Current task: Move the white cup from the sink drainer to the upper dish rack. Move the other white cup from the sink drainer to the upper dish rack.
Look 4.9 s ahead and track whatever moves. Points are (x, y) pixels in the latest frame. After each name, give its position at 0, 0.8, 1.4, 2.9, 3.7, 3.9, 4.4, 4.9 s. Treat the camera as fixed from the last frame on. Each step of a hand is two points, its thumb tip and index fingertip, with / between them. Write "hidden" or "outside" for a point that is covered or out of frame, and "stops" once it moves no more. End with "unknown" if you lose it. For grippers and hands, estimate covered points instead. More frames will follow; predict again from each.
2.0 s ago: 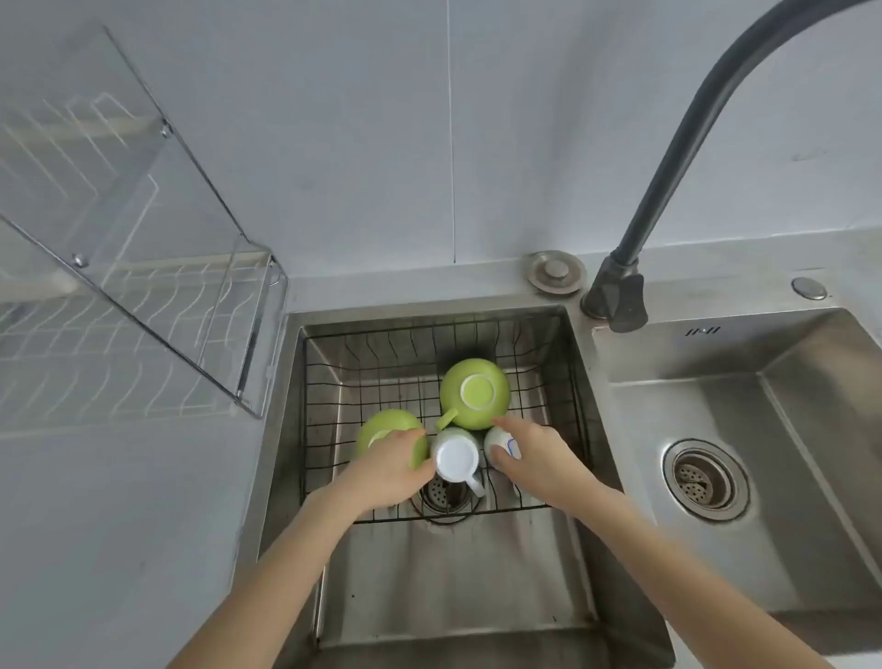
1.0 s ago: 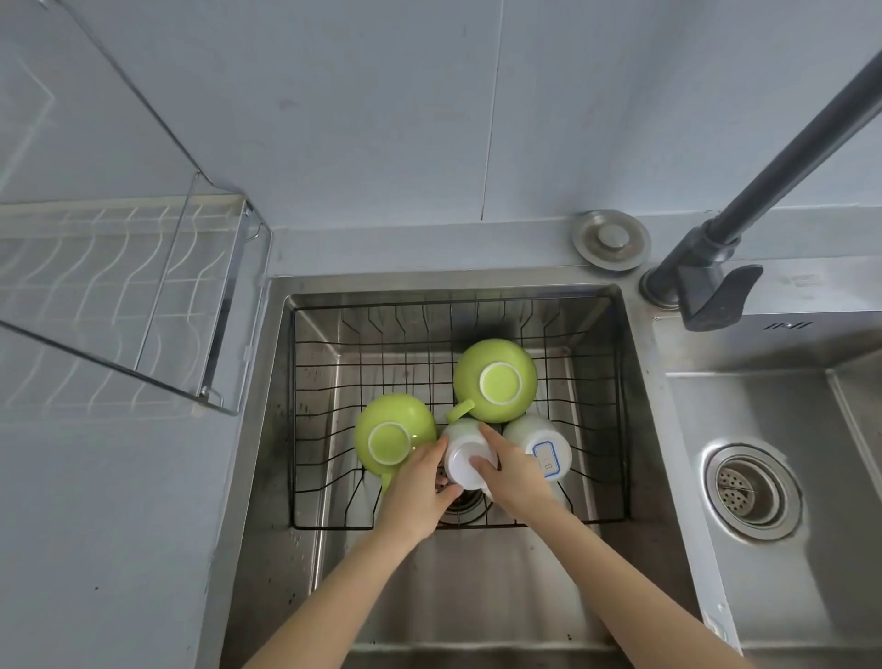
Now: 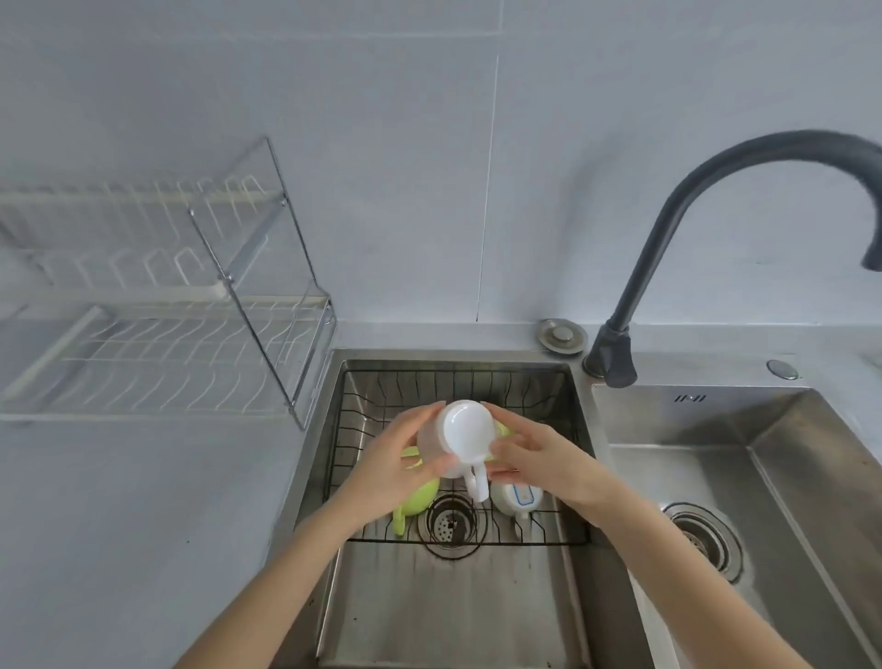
plain white mug: (459, 437) (245, 399) outside (188, 235) (194, 239) stops
left hand: (456, 457)/(449, 400) (215, 405)/(239, 331) outside (153, 228)/(176, 190) (208, 189)/(232, 124) (323, 242)/(340, 181) (476, 370)/(467, 323) (499, 444)/(489, 428)
right hand: (488, 444)/(469, 404) (280, 407)/(275, 347) (8, 202)/(43, 149) (178, 225)/(203, 188) (323, 241)/(331, 164) (425, 286)/(430, 213) (531, 389)/(536, 345) (530, 445)/(537, 422)

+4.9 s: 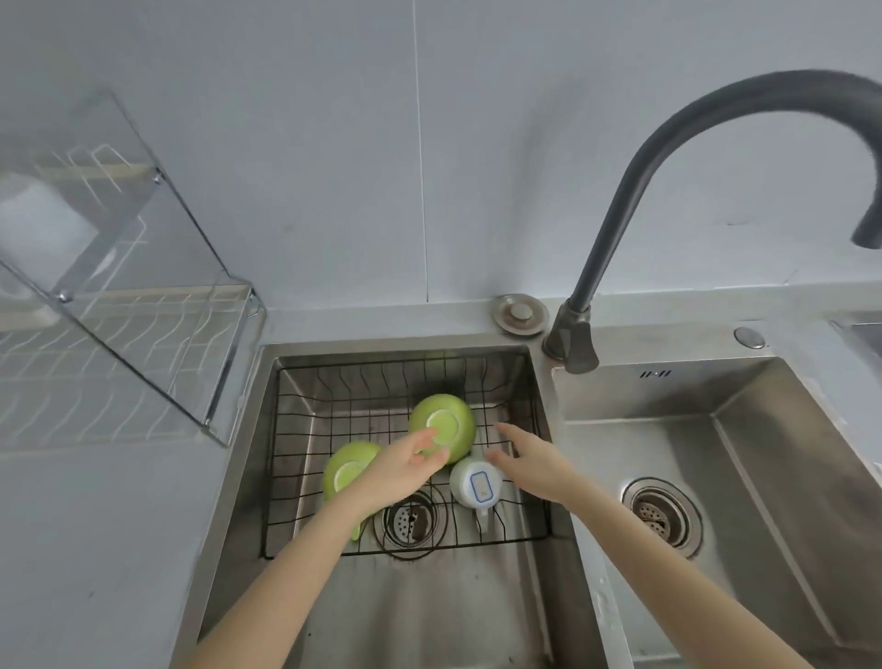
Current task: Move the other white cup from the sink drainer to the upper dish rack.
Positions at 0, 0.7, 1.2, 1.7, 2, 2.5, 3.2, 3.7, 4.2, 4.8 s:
white mug with blue label: (475, 483) (475, 482) (483, 484) (472, 474) (434, 479) (265, 518) outside outside outside outside
left hand: (449, 451)/(440, 429) (465, 498)/(465, 469) (483, 512)/(468, 469) (472, 507)/(457, 447) (432, 517)/(416, 450) (267, 544)/(249, 471) outside outside outside outside
right hand: (484, 449)/(493, 418) (476, 471)/(484, 452) (482, 465)/(491, 448) (466, 455)/(467, 440) (456, 479)/(431, 437) (280, 557)/(262, 465) outside outside outside outside

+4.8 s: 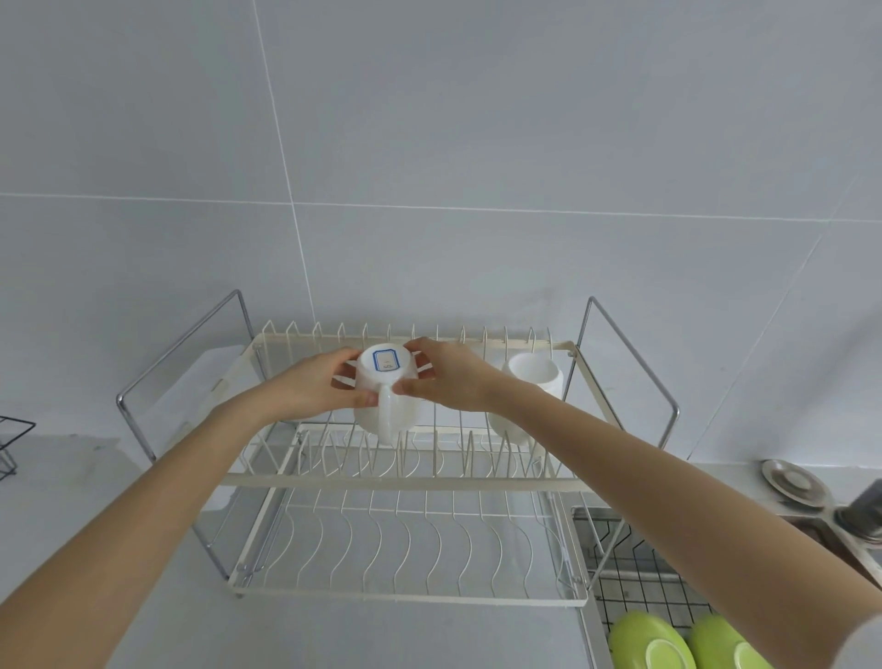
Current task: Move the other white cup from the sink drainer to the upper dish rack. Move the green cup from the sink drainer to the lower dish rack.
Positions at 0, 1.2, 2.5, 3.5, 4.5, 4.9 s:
round green cup: (728, 647) (728, 647) (728, 647) (739, 662) (754, 659) (792, 655)
left hand: (380, 400)/(379, 361) (509, 364)/(493, 289) (858, 539)/(799, 474) (762, 655)/(702, 603) (760, 635)/(722, 595) (810, 660)/(747, 594)
right hand: (393, 388)/(400, 352) (600, 391)/(580, 308) outside/(860, 488) outside/(761, 646) (788, 643)/(779, 634) (823, 621)/(805, 610)

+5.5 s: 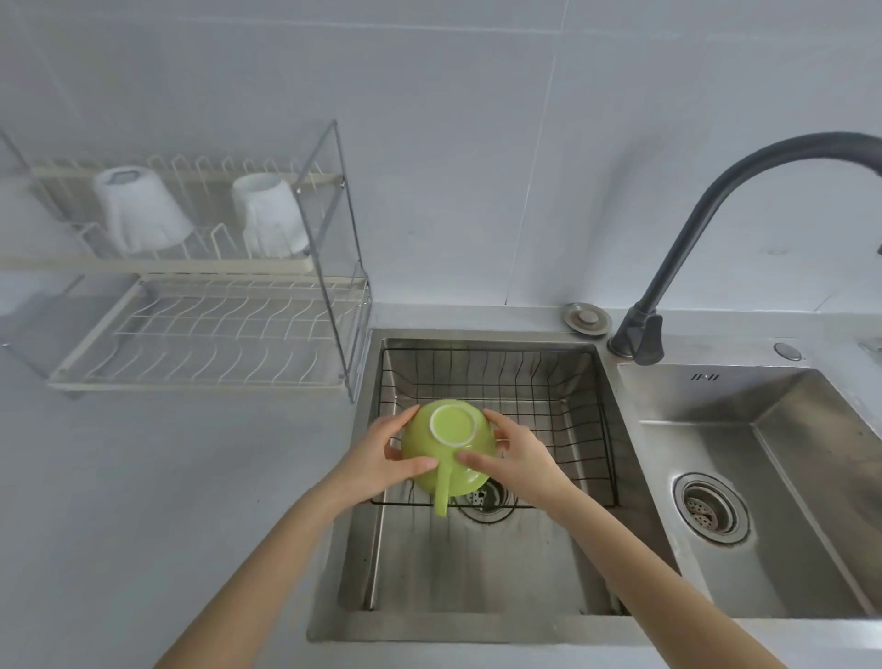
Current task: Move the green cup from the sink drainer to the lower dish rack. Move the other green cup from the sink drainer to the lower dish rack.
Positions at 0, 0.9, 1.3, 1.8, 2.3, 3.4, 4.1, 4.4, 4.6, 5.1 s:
round green cup: (449, 447) (251, 405) (255, 355) (286, 341) (293, 330) (300, 333) stops
round green cup: (437, 446) (437, 446) (437, 446) (437, 446) (437, 446) (437, 446) (437, 446) (439, 449) (440, 452) (438, 464)
left hand: (436, 460)/(420, 401) (237, 427)/(238, 361) (244, 377)/(245, 324) (277, 362)/(274, 318) (283, 348)/(280, 308) (261, 408)/(273, 368) (402, 437)/(405, 401) (432, 445)/(426, 423) (436, 444)/(426, 430) (435, 450)/(417, 428)
right hand: (453, 454)/(478, 407) (241, 412)/(300, 363) (245, 361)/(300, 321) (274, 348)/(321, 315) (279, 334)/(321, 306) (315, 419)/(342, 368) (449, 448)/(470, 410) (465, 452)/(483, 422) (462, 453)/(478, 430) (449, 449)/(467, 437)

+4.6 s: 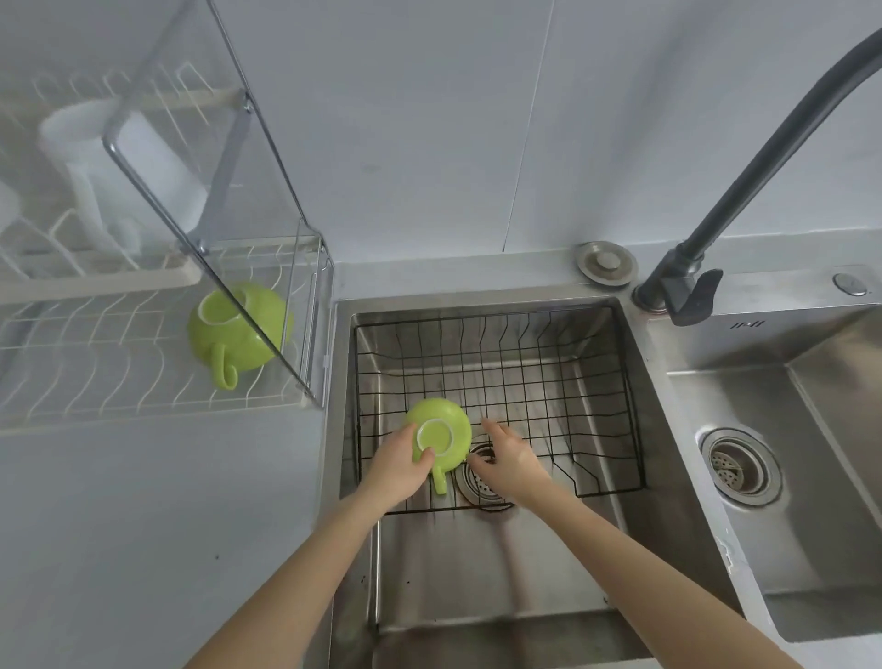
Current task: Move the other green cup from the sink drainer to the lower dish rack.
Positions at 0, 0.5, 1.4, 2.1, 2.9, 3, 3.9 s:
round green cup: (438, 435) (437, 439) (451, 423) (363, 479) (140, 457) (124, 428) (140, 352)
left hand: (433, 445)/(419, 423) (432, 440)/(409, 412) (435, 422)/(418, 390) (309, 522)/(293, 454) (33, 508)/(31, 422) (25, 475)/(21, 397) (73, 358)/(74, 319)
right hand: (466, 452)/(481, 415) (448, 438)/(468, 415) (465, 412)/(483, 401) (350, 494)/(390, 464) (76, 495)/(151, 428) (63, 462)/(144, 397) (92, 361)/(157, 325)

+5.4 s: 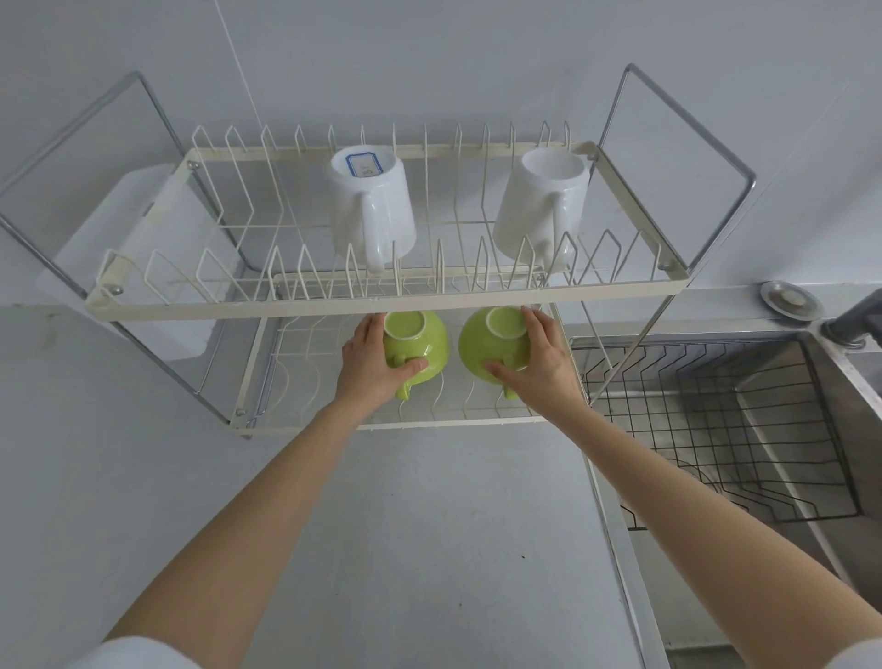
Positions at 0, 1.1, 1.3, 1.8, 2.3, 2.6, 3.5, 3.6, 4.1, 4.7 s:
white mug with blue label: (372, 204) (372, 204) (372, 204) (372, 204) (372, 204) (372, 204) (372, 204) (372, 204) (396, 211) (446, 204)
left hand: (425, 358)/(388, 310) (434, 355)/(395, 312) (434, 355)/(396, 311) (434, 359)/(392, 310) (428, 385)/(387, 325) (424, 373)/(398, 316) (377, 168)/(349, 107) (389, 175)/(346, 106) (427, 180)/(397, 138) (481, 174)/(451, 139)
right hand: (486, 362)/(522, 303) (483, 358)/(520, 304) (483, 357)/(520, 303) (484, 359)/(526, 300) (496, 377)/(525, 309) (516, 372)/(525, 308) (539, 170)/(558, 101) (526, 175)/(551, 107) (520, 182)/(540, 135) (516, 180)/(538, 135)

